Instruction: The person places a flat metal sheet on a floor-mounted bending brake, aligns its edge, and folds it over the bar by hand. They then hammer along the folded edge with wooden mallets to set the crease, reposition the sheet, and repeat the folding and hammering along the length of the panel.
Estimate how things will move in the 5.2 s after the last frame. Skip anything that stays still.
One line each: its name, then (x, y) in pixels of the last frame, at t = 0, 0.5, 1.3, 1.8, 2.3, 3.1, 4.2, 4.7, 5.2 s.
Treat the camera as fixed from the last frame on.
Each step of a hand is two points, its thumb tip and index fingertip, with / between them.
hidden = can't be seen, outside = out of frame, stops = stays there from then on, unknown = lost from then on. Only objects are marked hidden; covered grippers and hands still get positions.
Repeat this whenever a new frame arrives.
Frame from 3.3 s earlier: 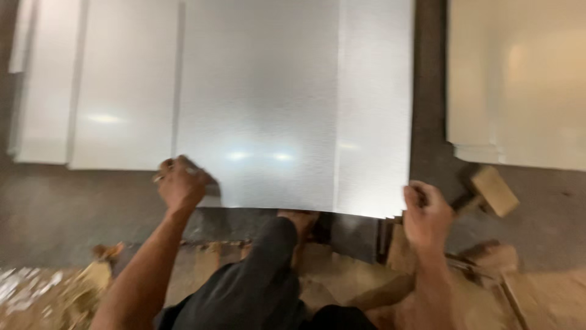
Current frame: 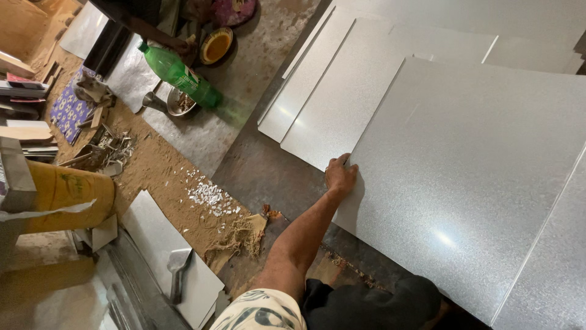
creased galvanized metal sheet: (485, 188) (485, 186) (471, 180) (473, 171) (475, 170) (500, 178) hidden (462, 165) (473, 165)
left hand: (357, 166)/(348, 153) (358, 165)/(348, 151) (350, 173)/(340, 158) (350, 166)/(341, 153) (351, 165)/(344, 153) (572, 295)/outside unknown

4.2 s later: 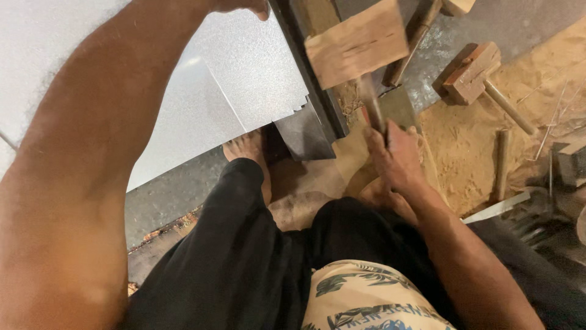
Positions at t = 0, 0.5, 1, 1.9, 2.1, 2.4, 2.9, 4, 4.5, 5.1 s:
creased galvanized metal sheet: hidden (66, 25) (73, 12) (50, 5) (66, 24) (86, 28) (82, 33) (73, 27) (74, 22) (84, 20)
wooden mallet with pale rectangular head: (363, 69) (338, 53) outside (435, 31) outside outside outside outside outside outside
right hand: (368, 130)/(375, 136) (372, 125)/(384, 117) (440, 73)/(409, 93) (338, 71)/(340, 73) (361, 17)/(362, 26) outside outside outside outside outside

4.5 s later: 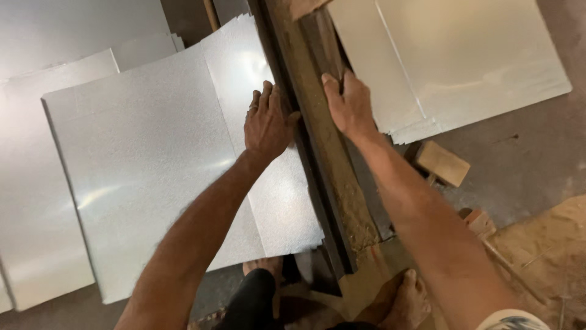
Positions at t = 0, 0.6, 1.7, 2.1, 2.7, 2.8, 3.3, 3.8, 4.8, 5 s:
creased galvanized metal sheet: (179, 165) (185, 166) (179, 168) (180, 169) (186, 169) (186, 170) (187, 166) (185, 168) (181, 198) (180, 194)
wooden mallet with pale rectangular head: (322, 18) (313, 90) (337, 170) (368, 158) (356, 99) (378, 102) (343, 63) (334, 172) (386, 232) (381, 203)
left hand: (297, 119)/(273, 87) (296, 194)/(277, 134) (295, 192)/(277, 134) (293, 193)/(276, 135) (294, 197)/(276, 138) (294, 197)/(276, 139) (291, 198)/(275, 140) (289, 207)/(304, 177) (287, 229)/(317, 224) (294, 230)/(316, 224)
right hand: (328, 77)/(336, 88) (312, 102)/(323, 109) (344, 208)/(357, 208) (368, 208)/(365, 218) (347, 136)/(341, 150) (350, 130)/(340, 136) (334, 88)/(326, 105) (341, 215)/(353, 222) (376, 272)/(385, 271) (377, 249)/(384, 251)

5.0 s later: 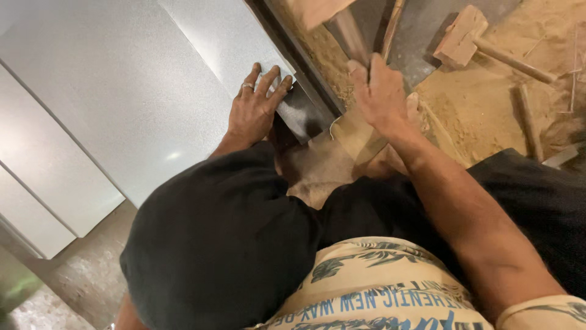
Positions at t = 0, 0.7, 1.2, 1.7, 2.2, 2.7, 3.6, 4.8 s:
creased galvanized metal sheet: (137, 73) (144, 69) (141, 53) (159, 74) (159, 77) (159, 74) (156, 76) (153, 68)
wooden mallet with pale rectangular head: (341, 16) (411, 31) outside outside outside outside outside outside
left hand: (272, 94)/(289, 78) (269, 98)/(290, 79) (200, 67)/(207, 38) outside outside outside outside (252, 199)/(247, 197)
right hand: (349, 69)/(361, 75) (380, 76)/(371, 99) outside (310, 4)/(311, 10) outside outside outside (266, 25)/(273, 33)

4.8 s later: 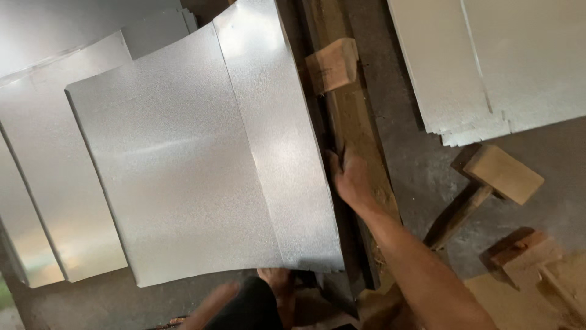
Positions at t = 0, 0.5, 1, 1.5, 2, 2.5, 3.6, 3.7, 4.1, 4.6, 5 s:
creased galvanized metal sheet: (211, 156) (208, 150) (208, 152) (197, 147) (201, 140) (196, 141) (204, 150) (204, 150) (208, 157) (207, 154) (209, 148)
wooden mallet with pale rectangular head: (333, 87) (374, 51) (332, 73) (413, 147) (436, 199) (373, 198) (464, 4) (457, 14) (337, 25) (569, 17) (339, 49)
left hand: (253, 302)/(248, 292) (328, 173)/(307, 103) (328, 174)/(306, 104) (325, 170)/(307, 101) (320, 168)/(304, 103) (320, 170)/(305, 103) (321, 175)/(304, 106) (324, 163)/(296, 97) (326, 164)/(299, 91) (318, 171)/(297, 99) (319, 167)/(298, 95)
right hand: (336, 154)/(340, 161) (394, 147)/(405, 146) (366, 133)/(374, 134) (389, 212)/(400, 209) (420, 279)/(421, 284) (411, 262)/(428, 244) (404, 83)/(382, 106) (391, 77)/(377, 100) (354, 70)/(349, 97) (461, 52)/(428, 74) (347, 100)/(352, 118)

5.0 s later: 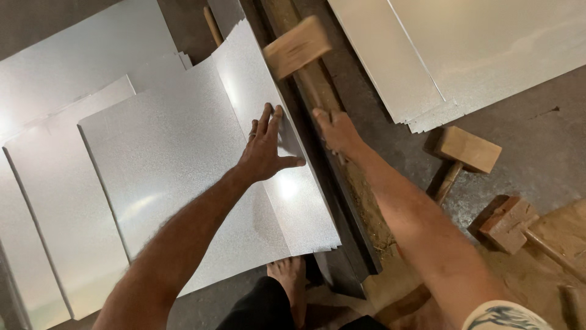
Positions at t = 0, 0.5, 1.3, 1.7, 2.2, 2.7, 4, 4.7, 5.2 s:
creased galvanized metal sheet: (206, 165) (203, 165) (202, 163) (200, 161) (197, 165) (190, 164) (205, 163) (208, 162) (214, 164)
wooden mallet with pale rectangular head: (305, 64) (409, 83) (350, 99) (422, 132) (355, 192) (479, 206) (322, 103) (313, 64) (429, 143)
left hand: (305, 166)/(278, 107) (304, 166)/(278, 107) (301, 164)/(275, 104) (300, 163)/(276, 103) (297, 158)/(272, 99) (295, 155)/(272, 100) (297, 165)/(274, 106) (297, 171)/(273, 113) (196, 259)/(177, 253)
right hand: (318, 104)/(326, 119) (365, 119)/(354, 132) (360, 147)/(358, 162) (375, 191)/(372, 200) (375, 235)/(385, 237) (437, 249)/(420, 262) (334, 151)/(341, 165) (327, 111)/(343, 115) (443, 203)/(456, 191)

